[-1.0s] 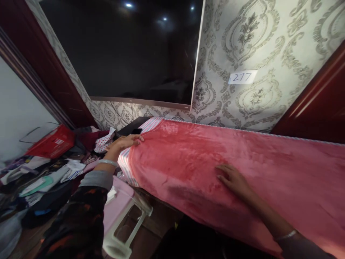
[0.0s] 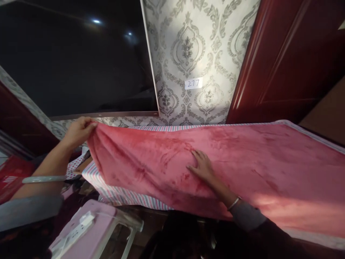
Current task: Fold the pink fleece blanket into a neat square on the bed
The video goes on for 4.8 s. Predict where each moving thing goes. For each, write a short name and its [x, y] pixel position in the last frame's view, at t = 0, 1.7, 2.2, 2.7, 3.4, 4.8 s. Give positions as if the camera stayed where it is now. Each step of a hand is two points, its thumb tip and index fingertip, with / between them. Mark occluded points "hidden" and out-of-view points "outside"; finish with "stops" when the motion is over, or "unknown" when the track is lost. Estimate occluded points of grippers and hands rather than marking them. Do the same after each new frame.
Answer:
pink fleece blanket: [232, 169] [214, 144] [196, 159] [193, 157] [200, 148] [221, 156]
left hand: [96, 125]/[97, 127] [87, 91]/[84, 93] [128, 128]/[126, 128] [137, 137]/[135, 134] [125, 164]/[121, 168] [121, 172]/[117, 173]

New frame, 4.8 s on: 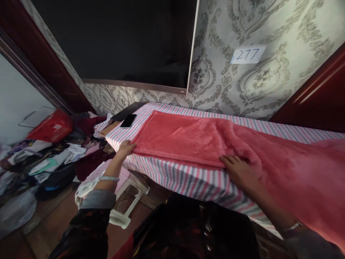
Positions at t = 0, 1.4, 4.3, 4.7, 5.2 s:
pink fleece blanket: [256, 157] [236, 124] [212, 137] [199, 143] [208, 149]
left hand: [137, 144]/[133, 144] [128, 105]/[130, 101] [183, 139]/[183, 133] [185, 138]/[184, 130] [207, 127]/[206, 126]
right hand: [229, 165]/[219, 158] [238, 147]/[232, 141] [233, 139]/[229, 138] [217, 179]/[215, 172] [265, 225]/[256, 213]

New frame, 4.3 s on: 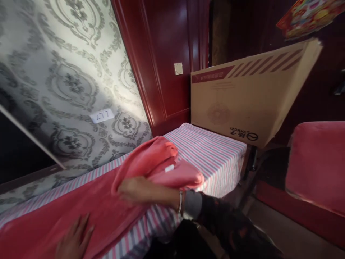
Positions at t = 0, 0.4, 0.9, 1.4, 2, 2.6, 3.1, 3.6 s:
pink fleece blanket: [119, 198] [109, 219] [119, 217] [115, 215] [104, 219] [101, 221] [98, 222] [80, 242]
left hand: [92, 232]/[93, 218] [91, 229]/[90, 216] [108, 194]/[110, 190] [163, 248]/[164, 232] [138, 215]/[138, 220] unknown
right hand: [121, 196]/[119, 197] [139, 245]/[135, 239] [187, 237]/[181, 231] [168, 241]/[167, 246] [180, 180]/[179, 176] unknown

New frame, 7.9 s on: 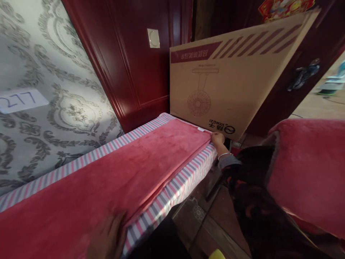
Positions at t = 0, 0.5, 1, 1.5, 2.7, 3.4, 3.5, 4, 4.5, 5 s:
pink fleece blanket: [102, 183] [106, 187] [96, 199] [93, 202] [89, 200] [103, 188] [105, 186] [103, 188] [107, 186] [123, 181]
left hand: [123, 227]/[125, 217] [125, 229]/[124, 220] [124, 223]/[127, 215] [123, 227]/[127, 223] [126, 227]/[132, 222] [124, 227]/[128, 226] [124, 227]/[128, 226] [124, 229]/[127, 226] [119, 210]/[124, 211] [100, 160]/[100, 160]
right hand: [209, 132]/[210, 134] [209, 136]/[210, 132] [193, 155]/[186, 152] [199, 157]/[191, 154] [162, 184]/[159, 172] [201, 146]/[196, 143] [202, 145]/[197, 143] [205, 144]/[200, 140] [195, 138]/[194, 134] [181, 124]/[182, 121]

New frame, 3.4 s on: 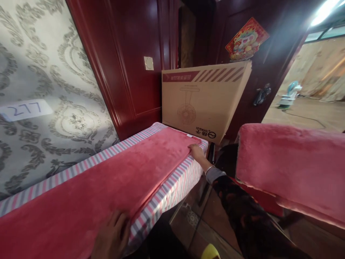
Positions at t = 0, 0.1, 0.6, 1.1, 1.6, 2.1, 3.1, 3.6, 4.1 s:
pink fleece blanket: [105, 189] [107, 186] [105, 188] [103, 192] [120, 186] [125, 183] [123, 176] [126, 173] [120, 180]
left hand: [127, 220]/[130, 220] [127, 220]/[130, 220] [127, 222]/[129, 221] [121, 207]/[125, 208] [99, 165]/[97, 167] [103, 166]/[99, 170] [103, 159]/[101, 163] [104, 158]/[102, 163] [128, 154]/[128, 156]
right hand: [191, 149]/[187, 147] [192, 149]/[188, 147] [194, 148]/[190, 145] [186, 143]/[185, 140] [173, 132]/[174, 129] [173, 133]/[173, 133] [175, 131]/[177, 133] [184, 135]/[187, 135] [187, 131]/[190, 135]

